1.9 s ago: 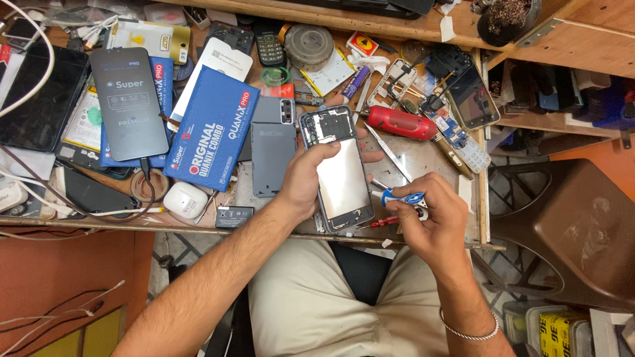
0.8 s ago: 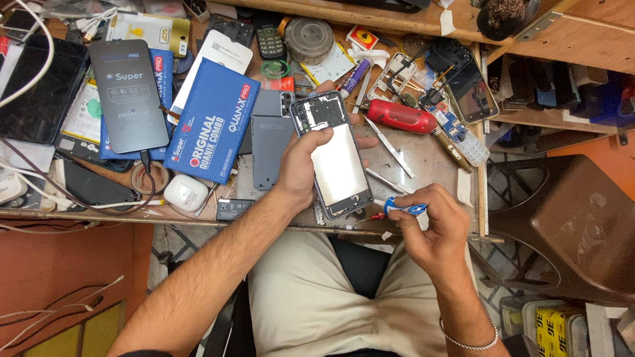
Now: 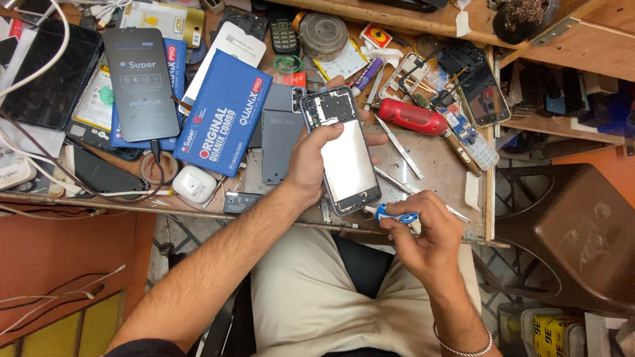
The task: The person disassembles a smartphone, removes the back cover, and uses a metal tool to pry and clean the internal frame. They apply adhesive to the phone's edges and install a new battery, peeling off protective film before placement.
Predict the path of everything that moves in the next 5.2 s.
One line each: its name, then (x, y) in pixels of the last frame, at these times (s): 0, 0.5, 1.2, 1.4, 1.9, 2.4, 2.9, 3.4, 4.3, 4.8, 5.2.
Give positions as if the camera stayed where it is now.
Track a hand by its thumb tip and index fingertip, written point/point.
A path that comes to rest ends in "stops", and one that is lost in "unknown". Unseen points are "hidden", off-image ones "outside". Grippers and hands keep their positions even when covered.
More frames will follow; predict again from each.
smartphone with open back: (341, 151) (341, 150) (342, 150) (344, 151) (346, 156) (351, 159) (355, 161) (357, 166) (357, 171) stops
blue and white glue tube: (398, 217) (386, 222) (373, 219) (370, 213) (369, 204) (369, 194) (372, 183) (374, 171) (378, 153) (381, 145) (387, 137)
left hand: (338, 129)/(342, 81) (338, 128)/(342, 80) (305, 102)/(343, 81) (297, 103)/(346, 81) (298, 107)/(351, 85) (307, 110)/(360, 94) (307, 111)/(370, 97) (312, 113)/(375, 103) (316, 116)/(386, 107) (319, 120)/(385, 111) (321, 120)/(387, 114)
right hand: (391, 215)/(394, 209) (371, 220)/(381, 214) (360, 219)/(368, 211) (359, 213)/(366, 206) (356, 205)/(363, 197) (357, 194)/(365, 187) (358, 184)/(367, 179) (358, 172)/(372, 167) (363, 154)/(377, 149) (362, 144)/(379, 140) (370, 133)/(384, 130)

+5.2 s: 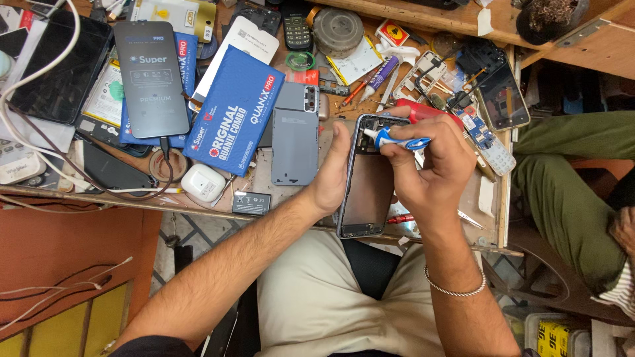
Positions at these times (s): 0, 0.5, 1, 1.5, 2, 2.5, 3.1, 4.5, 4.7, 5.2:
smartphone with open back: (372, 177) (331, 134) (328, 131) (331, 134) (334, 138) (337, 137) (333, 136) (296, 125) (296, 131) (297, 134)
blue and white glue tube: (403, 142) (465, 158) (447, 159) stops
silver metal scalpel: (407, 185) (407, 185) (391, 179) (470, 296) (396, 276) (395, 276) (376, 276) (390, 229) (380, 210) (378, 205)
left hand: (333, 121)/(401, 114) (280, 90)/(345, 79) (255, 77)/(342, 59) (255, 71)/(350, 64) (259, 73)/(366, 67) (262, 71)/(364, 70) (260, 81)/(347, 73) (239, 174)/(294, 64) (249, 187)/(288, 63) (230, 187)/(289, 56)
right hand: (384, 135)/(398, 133) (459, 155)/(469, 144) (395, 180)/(403, 176) (437, 244)/(436, 241) (362, 244)/(370, 229) (359, 232)/(373, 231) (341, 239)/(357, 237) (342, 211)/(376, 205) (343, 210)/(371, 198) (352, 215)/(371, 200)

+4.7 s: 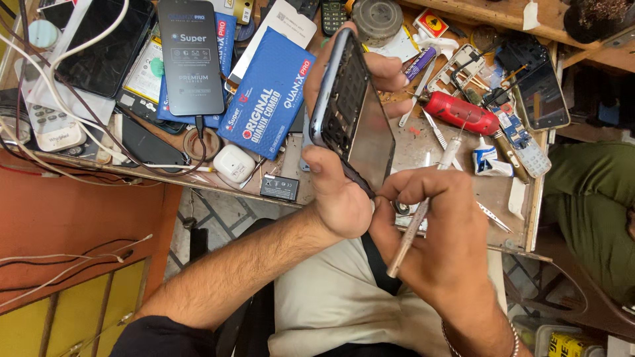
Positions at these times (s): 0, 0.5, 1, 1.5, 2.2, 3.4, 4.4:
smartphone with open back: (352, 114) (352, 118) (353, 112) (349, 107) (359, 104) (448, 236) (458, 265)
silver metal scalpel: (425, 203) (422, 198) (511, 199) (537, 189) (523, 196) (420, 137) (429, 147)
light blue phone back cover: hidden hidden hidden hidden hidden (320, 127) (524, 67)
left hand: (311, 164)/(344, 46) (290, 163)/(345, 39) (290, 134)/(347, 43) (274, 58)/(358, 25) (280, 47)/(381, 19) (413, 144)/(504, 192) (423, 165)/(526, 238)
right hand: (380, 202)/(415, 191) (389, 208)/(414, 193) (460, 191)/(503, 187) (500, 170)/(528, 165) (491, 183)/(516, 190) (463, 192)/(462, 160) (457, 130)/(481, 96)

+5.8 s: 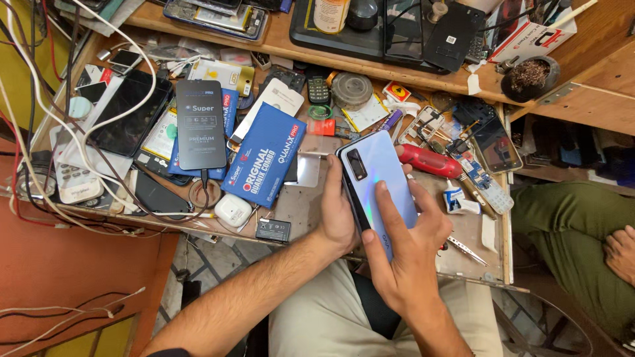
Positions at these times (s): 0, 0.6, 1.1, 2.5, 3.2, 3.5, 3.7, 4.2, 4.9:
smartphone with open back: (375, 195) (371, 194) (364, 192) (398, 195) (405, 189) (402, 191) (395, 191) (393, 203) (423, 228)
light blue phone back cover: (379, 193) (373, 192) (368, 190) (403, 196) (416, 189) (417, 190) (411, 189) (410, 202) hidden
left hand: (327, 155)/(392, 150) (325, 152)/(384, 133) (320, 155)/(380, 136) (377, 192)/(380, 174) (390, 185)/(397, 179) (389, 185)/(394, 183) (390, 179)/(394, 180) (390, 198)/(385, 203) (408, 213)/(423, 215)
right hand: (368, 234)/(380, 189) (362, 233)/(370, 188) (358, 233)/(367, 188) (426, 193)/(429, 176) (447, 174)/(440, 166) (438, 178)/(435, 167) (429, 179)/(426, 167) (433, 199)/(424, 192) (452, 238)/(458, 228)

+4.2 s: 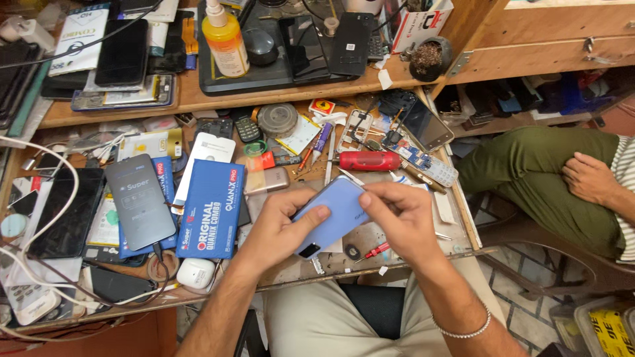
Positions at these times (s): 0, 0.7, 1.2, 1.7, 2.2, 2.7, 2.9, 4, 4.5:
smartphone with open back: (332, 215) (361, 232) (268, 193) (292, 204) (306, 205) (316, 217) (327, 210) (315, 223) (326, 217)
thin rubber band: hidden hidden hidden (337, 191) (330, 205) (353, 203) (355, 206) (346, 214) hidden
left hand: (327, 212)/(328, 216) (337, 224)/(356, 220) (267, 170)/(271, 163) (288, 182)/(301, 175) (323, 206)/(321, 199) (329, 208)/(335, 194) (328, 213)/(303, 151) (313, 204)/(316, 189) (330, 221)/(302, 181)
right hand: (365, 200)/(357, 195) (392, 231)/(392, 220) (346, 200)/(343, 192) (349, 200)/(344, 195) (333, 206)/(334, 205) (372, 206)/(368, 201) (374, 209)/(372, 178) (391, 227)/(409, 240) (390, 214)/(378, 184)

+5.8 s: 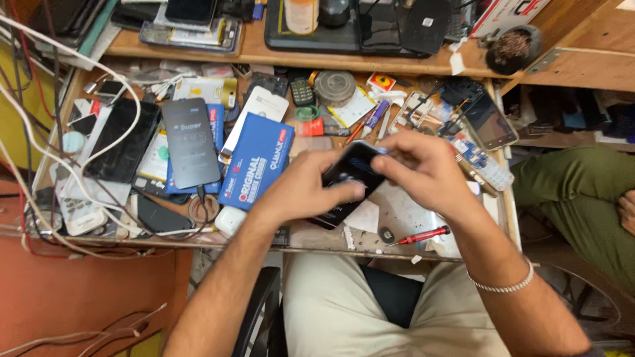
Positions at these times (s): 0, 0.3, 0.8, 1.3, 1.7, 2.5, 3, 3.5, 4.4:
smartphone with open back: (347, 183) (296, 142) (316, 166) (346, 182) (340, 178) (383, 189) (375, 182) (361, 170) (372, 182)
thin rubber band: hidden (333, 165) (350, 157) (367, 179) (361, 184) (390, 186) hidden hidden hidden
left hand: (354, 194)/(356, 171) (287, 119)/(286, 98) (341, 162)/(335, 144) (361, 178)/(361, 173) (351, 168)/(353, 168) (381, 197)/(389, 184) (378, 189)/(382, 173) (363, 161)/(361, 150) (374, 199)/(363, 127)
right hand: (387, 157)/(385, 152) (341, 166)/(339, 160) (359, 155)/(360, 154) (372, 181)/(374, 178) (398, 211)/(380, 220) (401, 192)/(404, 169) (403, 195)/(410, 179) (509, 152)/(463, 131) (385, 178)/(398, 161)

